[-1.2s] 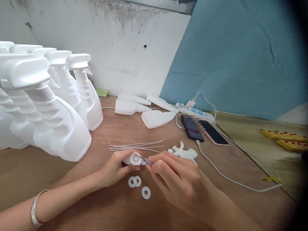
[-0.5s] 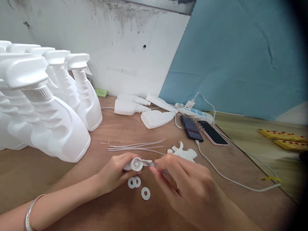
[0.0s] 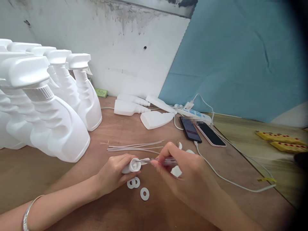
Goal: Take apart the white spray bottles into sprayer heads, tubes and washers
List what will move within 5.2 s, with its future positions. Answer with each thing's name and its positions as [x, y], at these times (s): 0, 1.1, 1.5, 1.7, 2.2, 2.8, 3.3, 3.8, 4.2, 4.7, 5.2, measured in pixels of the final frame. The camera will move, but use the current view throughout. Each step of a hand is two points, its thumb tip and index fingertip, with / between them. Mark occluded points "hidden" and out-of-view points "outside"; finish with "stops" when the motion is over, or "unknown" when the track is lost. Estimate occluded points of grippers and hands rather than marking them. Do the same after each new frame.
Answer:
white sprayer head: [134, 166] [136, 169] [134, 165] [133, 165] [133, 161] [146, 168] [176, 167] [179, 164] stops
clear-handled screwdriver: [159, 162] [155, 154] [155, 153] [154, 156] [165, 165] [181, 157] [214, 181] [197, 212] [167, 199] [166, 203] [166, 203]
white washer: [135, 165] [135, 170] [136, 167] [136, 188] stops
bunch of thin translucent tubes: [135, 147] [135, 147] [135, 147] [135, 147] [135, 147] [135, 147] [135, 147] [142, 148] [139, 148] [130, 150] [124, 150]
left hand: [138, 171]/[138, 162] [138, 173]/[143, 163] [132, 162]/[142, 160] [128, 160]/[141, 162] [132, 165]/[138, 158] [145, 171]/[152, 166] [174, 173]/[179, 163] [158, 158]/[160, 139] [133, 153]/[140, 143] [119, 153]/[129, 143] [119, 153]/[128, 145]
right hand: [159, 161]/[162, 169] [154, 153]/[165, 152] [154, 150]/[164, 147] [155, 154]/[162, 150] [166, 166]/[168, 166] [188, 152]/[195, 154] [232, 165]/[227, 165] [204, 217]/[200, 223] [159, 190]/[167, 199] [151, 158]/[153, 144] [152, 140]/[147, 139]

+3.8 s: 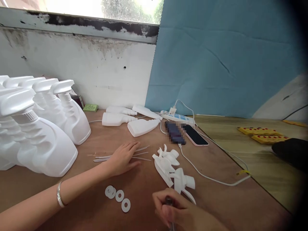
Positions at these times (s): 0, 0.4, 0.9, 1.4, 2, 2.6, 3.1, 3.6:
clear-handled screwdriver: [170, 209] [149, 202] [148, 207] [148, 207] [145, 196] [142, 186] stops
white plastic bottle: [52, 148] [52, 148] [52, 148] [52, 148] [52, 148] [52, 148] [47, 148] [106, 147]
white sprayer head: [17, 104] [17, 104] [17, 104] [17, 104] [17, 104] [17, 104] [30, 103] [151, 121]
bunch of thin translucent tubes: [123, 155] [121, 156] [109, 157] [101, 158] [92, 157] [99, 159] stops
left hand: [139, 163]/[141, 145] [116, 161]/[124, 151] [104, 162]/[114, 152] [103, 163]/[113, 154] [105, 163]/[112, 154] [101, 165]/[105, 164] [101, 164]/[106, 162] [98, 159]/[90, 137]
right hand: [160, 207]/[165, 216] [136, 193]/[143, 200] [131, 163]/[136, 150] [131, 146]/[129, 146] [147, 197]/[137, 193] [57, 146]/[67, 130] [11, 128]/[34, 120] [132, 130]/[137, 122]

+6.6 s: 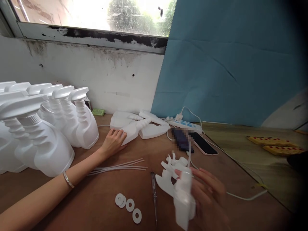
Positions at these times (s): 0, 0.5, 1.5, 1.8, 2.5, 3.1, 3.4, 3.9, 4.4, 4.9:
white plastic bottle: [129, 133] [111, 143] stops
white sprayer head: [184, 199] [130, 193] [102, 188] [101, 191] [104, 182] [102, 184] [103, 184] [102, 189] [101, 196] [102, 195]
thin translucent tube: [190, 154] [197, 186] [149, 179] [149, 181] [156, 174] [154, 178] [152, 178] [154, 184] [157, 189] [158, 188]
left hand: [126, 143]/[126, 135] [122, 162]/[128, 159] [111, 201]/[121, 179] [111, 204]/[121, 183] [114, 194]/[113, 158] [114, 199]/[110, 166] [114, 198]/[111, 166] [112, 204]/[109, 174] [107, 214]/[113, 182] [110, 211]/[113, 181]
right hand: [183, 185]/[179, 178] [158, 199]/[145, 187] [116, 190]/[113, 200] [115, 193]/[114, 203] [118, 184]/[120, 189] [118, 194]/[120, 196] [117, 195]/[119, 199] [118, 197]/[117, 207] [119, 208]/[120, 223] [121, 205]/[121, 222]

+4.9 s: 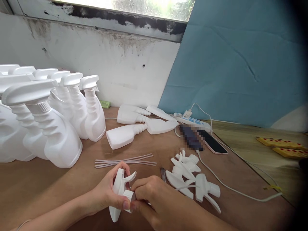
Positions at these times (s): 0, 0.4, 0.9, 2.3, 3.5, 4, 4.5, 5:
white sprayer head: [120, 192] [120, 178] [118, 195] [120, 193] [118, 203] [107, 187] [117, 205] [115, 207]
thin translucent tube: [179, 188] [178, 183] [180, 187] [185, 194] hidden [167, 219] [166, 168] [134, 163]
left hand: [129, 209]/[126, 176] [131, 195]/[130, 171] [130, 200]/[133, 191] [134, 218]/[144, 190] [122, 218]/[135, 224] [103, 192]/[125, 192] outside outside
right hand: [139, 203]/[140, 221] [139, 189]/[133, 188] [144, 192]/[139, 198] [139, 200]/[139, 212] [135, 228]/[149, 230] [140, 230]/outside [127, 174]/[120, 178] [99, 163]/[92, 160]

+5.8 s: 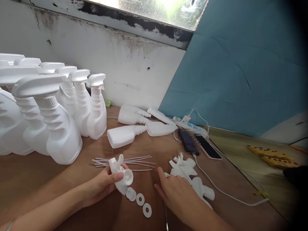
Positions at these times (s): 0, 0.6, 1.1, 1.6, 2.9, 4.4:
clear-handled screwdriver: [165, 210] [159, 164] [141, 192] hidden [145, 181] [144, 180]
white sprayer head: [121, 175] [118, 174] [112, 177] [111, 179] [114, 181] [113, 187]
white washer: [128, 177] [121, 176] [112, 177] [112, 179] [116, 182] [112, 190]
left hand: [124, 174]/[127, 171] [123, 161]/[125, 163] [121, 161]/[125, 164] [122, 164]/[126, 166] [127, 169]/[125, 172] [127, 178]/[127, 177]
right hand: [162, 183]/[159, 173] [158, 167]/[158, 161] [144, 190]/[147, 199] unknown

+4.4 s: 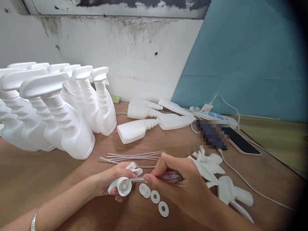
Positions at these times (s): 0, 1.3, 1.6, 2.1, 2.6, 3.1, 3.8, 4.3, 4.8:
clear-handled screwdriver: [156, 178] [153, 169] [152, 165] [152, 168] [154, 172] [165, 168] [165, 158] [160, 158] [165, 159]
white sprayer head: [124, 184] [124, 184] [124, 182] [124, 182] [124, 180] [124, 179] [124, 180] [123, 181] [130, 178]
thin translucent tube: [139, 167] [139, 167] [139, 167] [139, 167] [139, 167] [139, 167] [139, 167] [128, 166] [112, 166]
white washer: [125, 186] [125, 186] [125, 183] [125, 183] [141, 192] [150, 188] [145, 190] stops
left hand: [138, 175]/[138, 173] [137, 174]/[138, 173] [137, 172]/[137, 173] [137, 172]/[140, 172] [136, 168]/[140, 170] [136, 166]/[139, 169] [136, 169]/[140, 170] [136, 170]/[141, 170] [142, 168]/[144, 168]
right hand: [148, 174]/[162, 183] [149, 159]/[161, 164] [148, 152]/[159, 160] [147, 157]/[159, 163] [149, 159]/[160, 161] [159, 160]/[172, 158] [162, 152]/[171, 157] [157, 153]/[166, 159] [162, 152]/[172, 158]

